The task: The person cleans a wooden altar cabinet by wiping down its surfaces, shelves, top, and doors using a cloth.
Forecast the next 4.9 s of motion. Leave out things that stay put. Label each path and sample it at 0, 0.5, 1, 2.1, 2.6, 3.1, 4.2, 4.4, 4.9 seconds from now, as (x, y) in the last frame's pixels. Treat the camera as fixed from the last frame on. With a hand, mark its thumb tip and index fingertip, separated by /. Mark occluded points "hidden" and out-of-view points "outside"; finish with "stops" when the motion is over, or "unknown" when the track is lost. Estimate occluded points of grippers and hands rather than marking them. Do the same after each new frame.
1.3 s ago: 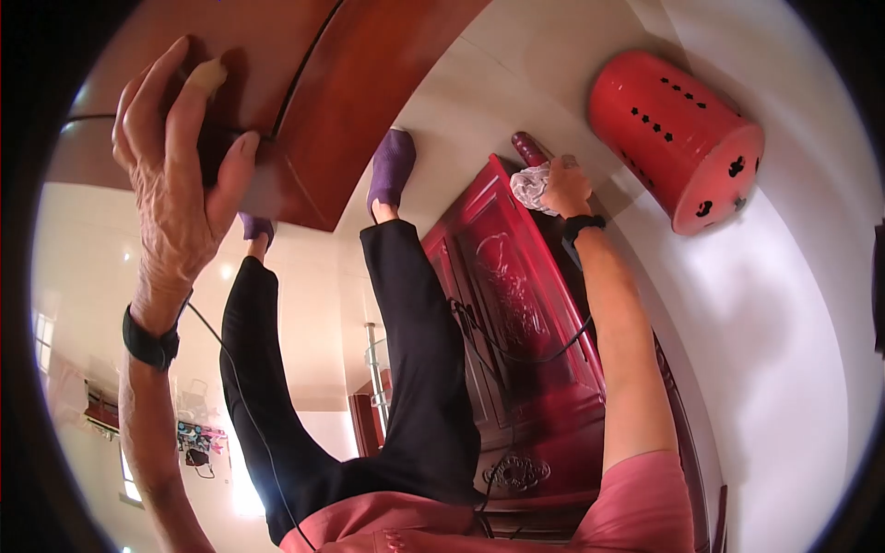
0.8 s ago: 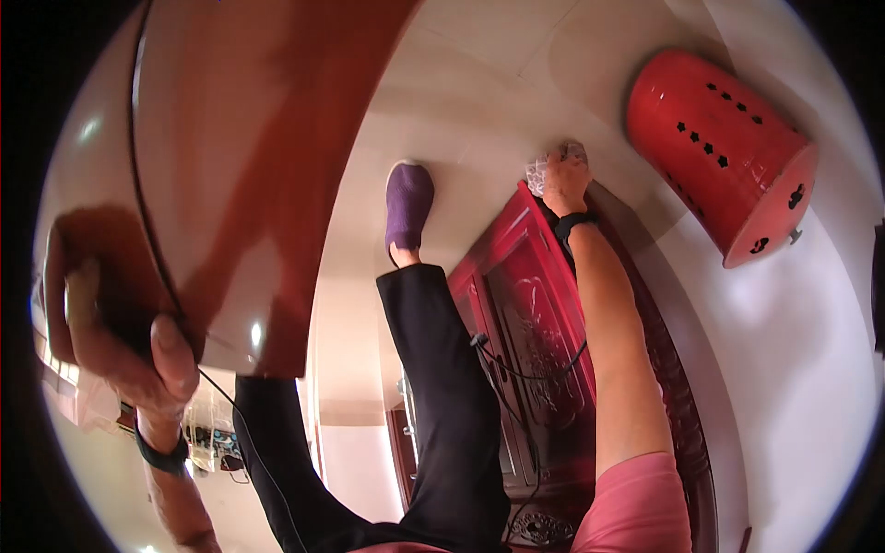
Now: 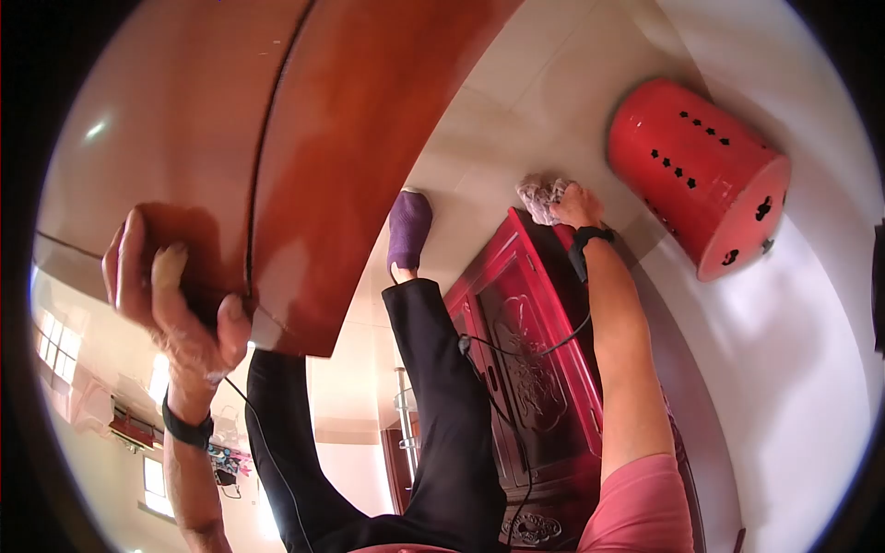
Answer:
striped gray-pink cloth: (542, 196) (575, 272) (633, 380) outside outside outside outside outside (672, 552)
left hand: (223, 292)/(171, 236) (236, 300)/(182, 243) (188, 456)/(156, 434) (207, 539)/(166, 503) outside outside outside outside outside
right hand: (554, 208)/(568, 195) (594, 289)/(612, 252) (648, 404)/(672, 366) outside outside outside/(512, 552) (506, 539)/(482, 524) (500, 539)/(476, 526) (486, 542)/(465, 528)

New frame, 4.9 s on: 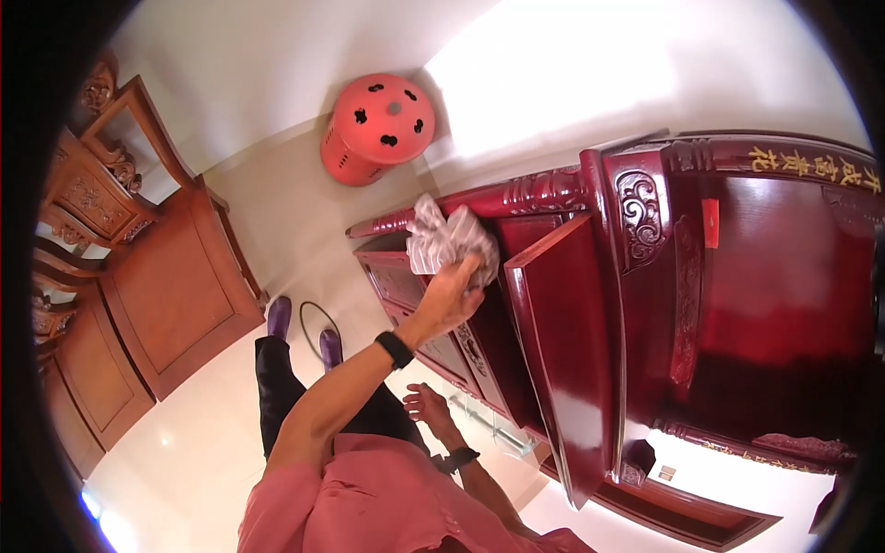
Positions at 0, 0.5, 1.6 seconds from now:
striped gray-pink cloth: (449, 242) (507, 151) (448, 203)
left hand: (473, 289)/(479, 261) (531, 235)/(548, 174) (460, 227)/(451, 188)

